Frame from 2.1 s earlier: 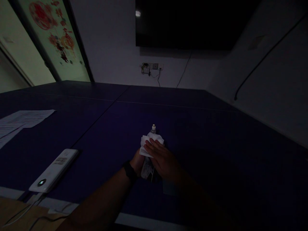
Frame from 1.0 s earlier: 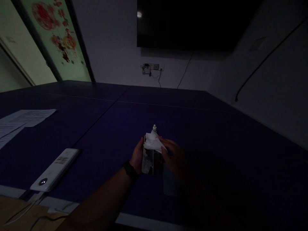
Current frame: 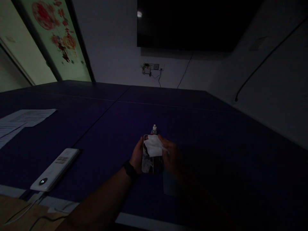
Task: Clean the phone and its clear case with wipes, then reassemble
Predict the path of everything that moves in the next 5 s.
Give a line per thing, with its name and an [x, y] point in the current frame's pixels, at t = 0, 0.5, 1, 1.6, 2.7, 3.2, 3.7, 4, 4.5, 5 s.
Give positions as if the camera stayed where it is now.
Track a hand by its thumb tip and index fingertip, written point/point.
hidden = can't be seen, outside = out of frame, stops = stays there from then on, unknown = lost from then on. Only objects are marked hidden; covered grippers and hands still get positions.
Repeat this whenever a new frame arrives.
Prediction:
white wipe: [155, 146] [155, 140] [153, 142] [163, 139] [146, 152] [149, 148] [176, 139] [164, 140] [157, 143] [154, 150]
clear patterned phone case: [152, 157] [152, 157] [154, 161] [154, 157] [146, 170] [148, 161] [151, 151] [157, 155] [156, 156] hidden
left hand: [145, 136]/[156, 137] [147, 138]/[160, 139] [152, 143]/[160, 144] [148, 138]/[160, 141] [155, 149]/[158, 148] unknown
right hand: [163, 149]/[160, 139] [154, 153]/[152, 136] [158, 152]/[149, 140] [165, 143]/[159, 135] [154, 164]/[142, 156] [155, 165]/[143, 156] [176, 141]/[170, 139] [166, 144]/[159, 143] [165, 156]/[155, 146] [164, 161]/[152, 151]

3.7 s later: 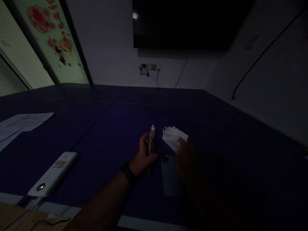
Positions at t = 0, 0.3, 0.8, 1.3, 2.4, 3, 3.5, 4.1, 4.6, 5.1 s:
white wipe: [174, 139] [162, 140] [155, 144] [152, 151] [160, 141] [151, 150] [149, 158] [151, 147] [145, 158] [145, 157]
clear patterned phone case: [150, 151] [157, 155] [155, 156] hidden [152, 160] [148, 167] [144, 169] [147, 162] [144, 157] [144, 156]
left hand: [157, 157]/[152, 135] [162, 170]/[161, 146] [160, 170]/[160, 144] [159, 167]/[161, 146] [147, 138]/[155, 139] [151, 143]/[155, 149] [147, 141]/[153, 148] [149, 143]/[155, 148] [145, 141]/[151, 146] [144, 140]/[150, 145]
right hand: [174, 140]/[169, 138] [165, 144]/[158, 143] [164, 156]/[153, 147] [162, 161]/[150, 152] [162, 145]/[155, 139] [160, 167]/[147, 155] [158, 170]/[146, 158] [157, 162]/[146, 149] [154, 169]/[142, 159] [153, 167]/[141, 159]

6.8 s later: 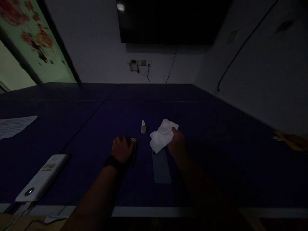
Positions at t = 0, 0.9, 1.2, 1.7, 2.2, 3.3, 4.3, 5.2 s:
white wipe: [163, 135] [152, 144] [152, 146] [151, 146] [147, 148] [146, 146] [150, 145] [166, 134]
clear patterned phone case: [132, 151] [126, 145] stops
left hand: [133, 144]/[131, 140] [151, 148]/[146, 144] [148, 143]/[144, 148] [150, 145]/[148, 144] [148, 142]/[148, 140] [141, 138]/[141, 136] [144, 139]/[144, 139] [173, 160]/[155, 160]
right hand: [167, 133]/[167, 127] [158, 131]/[156, 137] [156, 133]/[154, 137] [153, 135]/[152, 135] [150, 141]/[149, 137] [155, 140]/[150, 140] [161, 132]/[154, 128] [170, 125]/[168, 129]

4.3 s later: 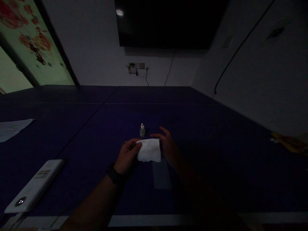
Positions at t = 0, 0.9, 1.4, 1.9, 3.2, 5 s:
white wipe: [149, 150] [166, 137] [163, 139] [168, 133] [147, 142] [148, 140]
blue smartphone: [161, 172] [161, 172] [165, 163] [166, 165] [151, 160] hidden
left hand: [143, 143]/[143, 143] [172, 164]/[155, 164] [172, 172]/[163, 165] [164, 159]/[164, 167] [145, 143]/[157, 147] unknown
right hand: [161, 135]/[153, 131] [169, 128]/[167, 132] [167, 131]/[165, 133] [174, 127]/[172, 129] [151, 152]/[141, 146] [150, 153]/[140, 148]

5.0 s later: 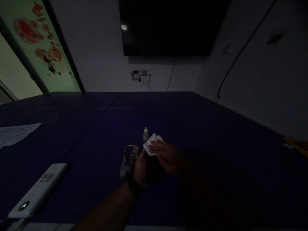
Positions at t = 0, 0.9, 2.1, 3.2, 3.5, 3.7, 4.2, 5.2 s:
white wipe: [153, 144] [150, 146] [154, 142] [153, 145] [147, 153] [151, 147] [147, 153] [151, 148]
blue smartphone: hidden [155, 167] [153, 161] [153, 161] [147, 160] stops
right hand: [155, 157]/[144, 152] [156, 158]/[144, 153] [157, 152]/[148, 145] [156, 152]/[147, 147] [150, 166]/[139, 162] [152, 161]/[141, 155] [152, 164]/[139, 161] [154, 163]/[142, 159]

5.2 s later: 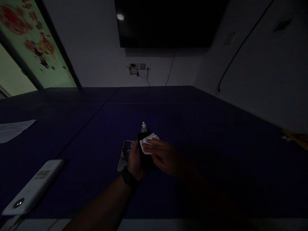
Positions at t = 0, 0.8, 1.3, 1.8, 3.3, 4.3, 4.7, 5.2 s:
white wipe: [149, 143] [145, 148] [147, 148] [148, 142] [154, 140] [145, 159] [141, 165] [147, 155]
blue smartphone: [147, 155] [146, 154] [147, 153] [147, 154] [147, 151] [141, 143] [139, 143] [139, 145]
left hand: [141, 139]/[151, 139] [141, 139]/[150, 140] [141, 139]/[151, 140] [141, 140]/[150, 140] [139, 138]/[150, 138] [134, 139]/[148, 138] [133, 138]/[147, 138] [131, 138]/[145, 135]
right hand: [152, 157]/[140, 154] [151, 160]/[138, 157] [151, 159]/[139, 158] [151, 156]/[139, 151] [158, 142]/[150, 142] [144, 185]/[135, 160] [141, 183]/[133, 160] [143, 172]/[136, 158]

